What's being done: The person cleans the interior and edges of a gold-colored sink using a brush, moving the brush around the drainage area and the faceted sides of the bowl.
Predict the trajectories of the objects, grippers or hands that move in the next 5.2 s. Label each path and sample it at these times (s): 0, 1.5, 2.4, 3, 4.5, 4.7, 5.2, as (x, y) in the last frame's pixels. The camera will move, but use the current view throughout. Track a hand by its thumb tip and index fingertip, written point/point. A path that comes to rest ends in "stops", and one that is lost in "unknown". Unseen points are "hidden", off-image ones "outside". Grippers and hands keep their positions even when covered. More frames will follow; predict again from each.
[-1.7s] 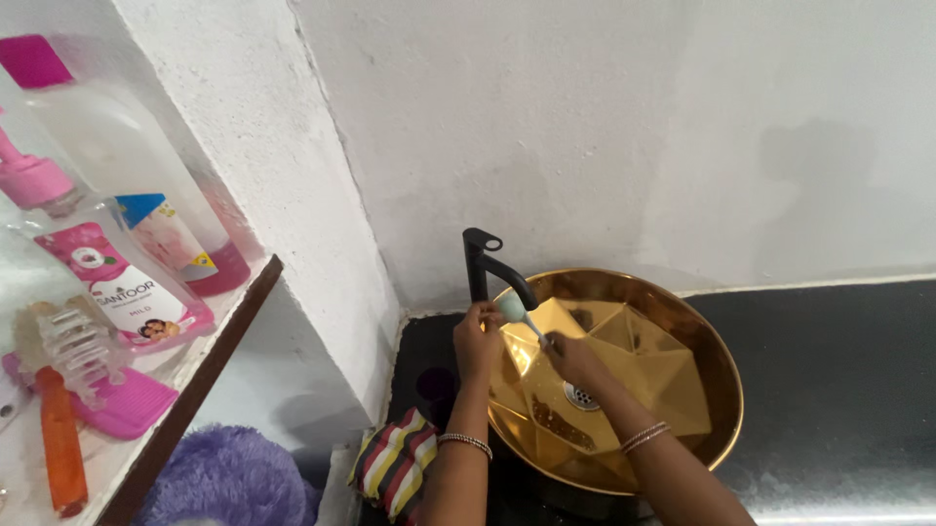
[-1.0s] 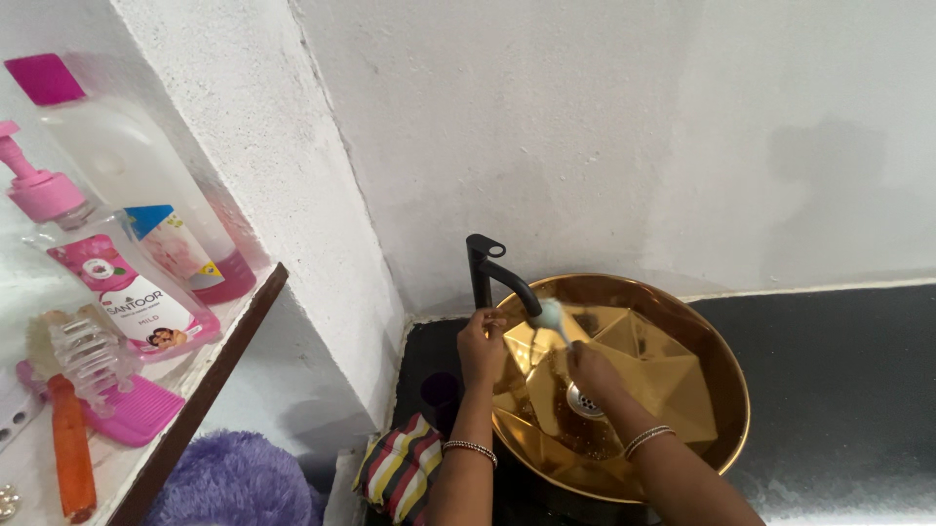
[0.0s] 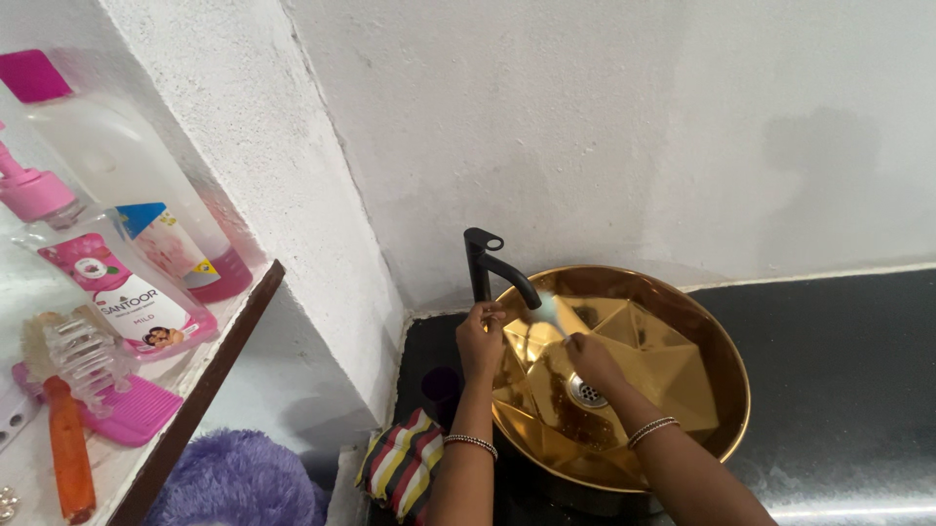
pale green scrub brush: (569, 342) (583, 322) (548, 360) (573, 367) (607, 372) (591, 393) (601, 366)
left hand: (492, 315)/(497, 307) (492, 315)/(494, 305) (483, 314)/(484, 301) (483, 314)/(485, 303) (610, 376)/(611, 373) (594, 395)/(593, 392) (608, 370)/(609, 367)
right hand: (567, 340)/(568, 343) (581, 319)/(585, 318) (554, 369)/(534, 359) (564, 346)/(558, 346) (688, 332)/(679, 330) stops

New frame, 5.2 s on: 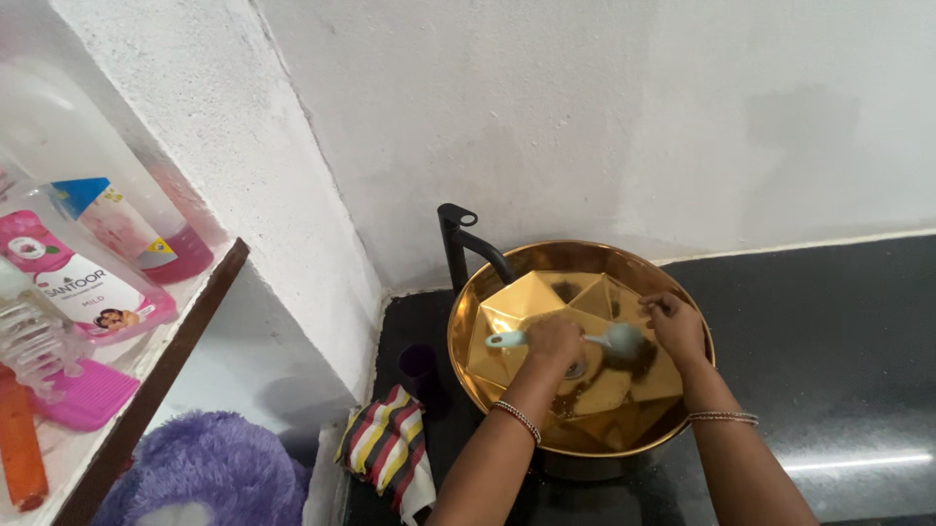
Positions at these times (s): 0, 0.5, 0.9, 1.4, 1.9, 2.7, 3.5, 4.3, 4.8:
pale green scrub brush: (572, 338) (543, 377) (528, 335) (559, 352) (571, 365) (556, 349) (559, 349) (545, 373) (579, 345)
left hand: (578, 341)/(580, 338) (544, 382)/(555, 379) (534, 339)/(543, 337) (569, 347)/(575, 346) (580, 369)/(589, 359) (566, 349)/(572, 346) (566, 344)/(567, 340) (554, 381)/(555, 379) (589, 344)/(583, 340)

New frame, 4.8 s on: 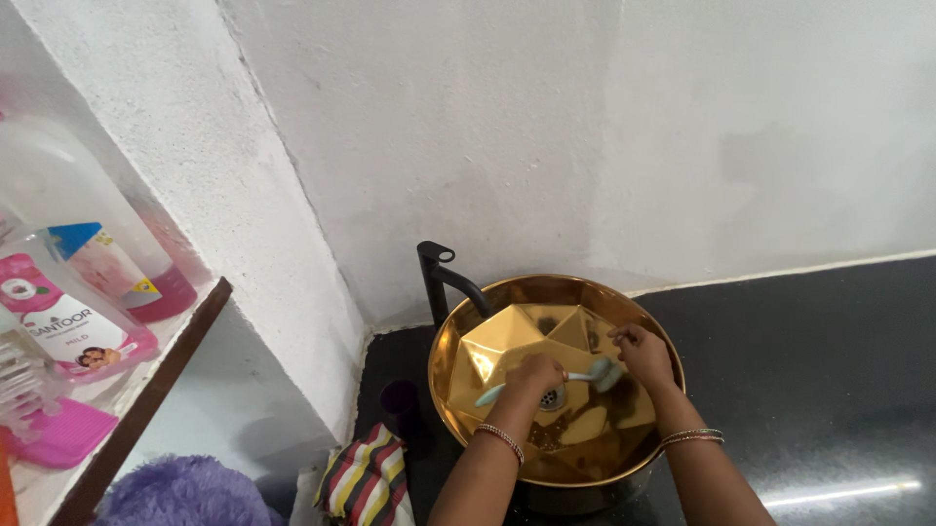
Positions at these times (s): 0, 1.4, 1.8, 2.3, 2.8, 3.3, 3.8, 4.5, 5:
pale green scrub brush: (556, 378) (555, 369) (578, 347) (547, 361) (526, 375) (521, 393) (515, 375) (502, 361) (553, 371)
left hand: (566, 376)/(560, 373) (550, 354)/(545, 356) (488, 346)/(494, 340) (439, 339)/(435, 334) (443, 339)/(430, 330) (435, 335)/(430, 329) (449, 339)/(438, 324) (504, 363)/(499, 366) (551, 369)/(552, 359)
right hand: (620, 337)/(613, 335) (581, 353)/(573, 363) (589, 356)/(586, 347) (561, 371)/(552, 354) (533, 381)/(522, 372) (533, 394)/(524, 384) (522, 384)/(519, 370) (539, 380)/(530, 374) (630, 353)/(622, 346)

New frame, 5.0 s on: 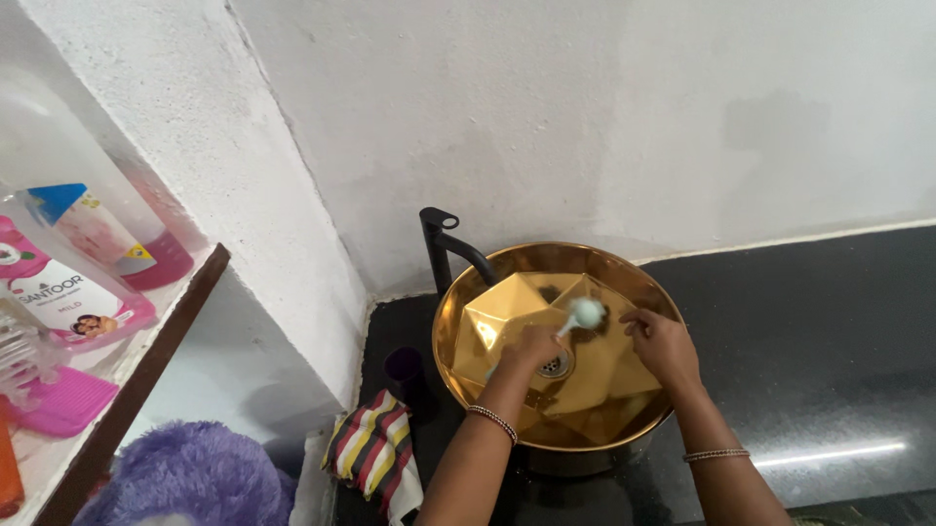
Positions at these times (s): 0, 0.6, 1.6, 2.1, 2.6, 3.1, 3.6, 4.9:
pale green scrub brush: (554, 340) (540, 379) (536, 368) (535, 331) (564, 362) (544, 320) (574, 348) (577, 345)
left hand: (552, 339)/(554, 329) (545, 387)/(549, 384) (540, 370)/(526, 376) (549, 335)/(552, 322) (564, 365)/(580, 365) (552, 320)/(549, 317) (587, 347)/(593, 339) (591, 347)/(596, 337)

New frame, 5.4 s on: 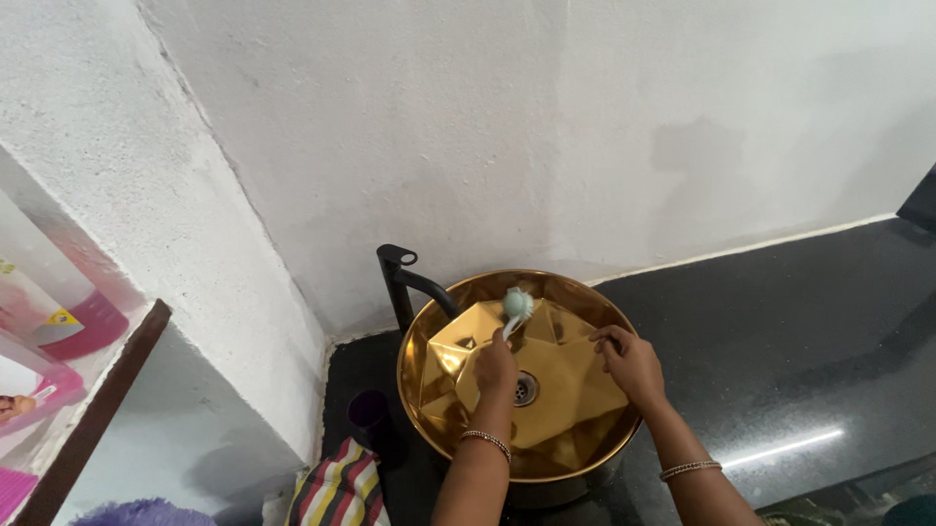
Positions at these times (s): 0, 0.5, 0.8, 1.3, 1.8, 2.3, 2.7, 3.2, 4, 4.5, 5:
pale green scrub brush: (502, 342) (538, 374) (527, 369) (525, 362) (508, 405) (520, 372) (523, 400) (533, 368) (532, 361) (531, 400) (525, 372)
left hand: (507, 343)/(502, 331) (547, 372)/(559, 364) (539, 367)/(545, 359) (529, 355)/(532, 351) (505, 411)/(515, 415) (522, 368)/(529, 364) (530, 406)/(531, 408) (548, 366)/(547, 363) (545, 361)/(547, 358) (536, 404)/(546, 404) (535, 371)/(536, 369)

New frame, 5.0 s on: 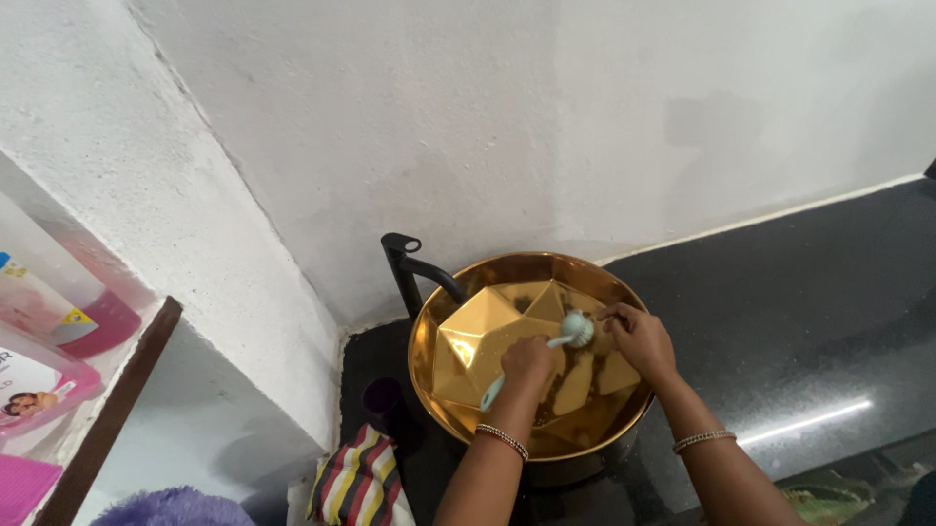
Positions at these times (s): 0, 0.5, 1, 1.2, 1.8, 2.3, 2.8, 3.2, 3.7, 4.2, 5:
pale green scrub brush: (538, 352) (546, 378) (553, 345) (556, 350) (555, 347) (559, 362) (558, 356) (556, 346) (551, 346) (549, 364) (540, 352)
left hand: (548, 350)/(550, 348) (550, 384)/(562, 384) (564, 345)/(567, 341) (566, 347)/(571, 340) (566, 350)/(572, 343) (565, 357)/(571, 347) (566, 361)/(574, 354) (560, 348)/(569, 339) (565, 351)/(568, 344) (557, 363)/(565, 358) (545, 345)/(545, 346)

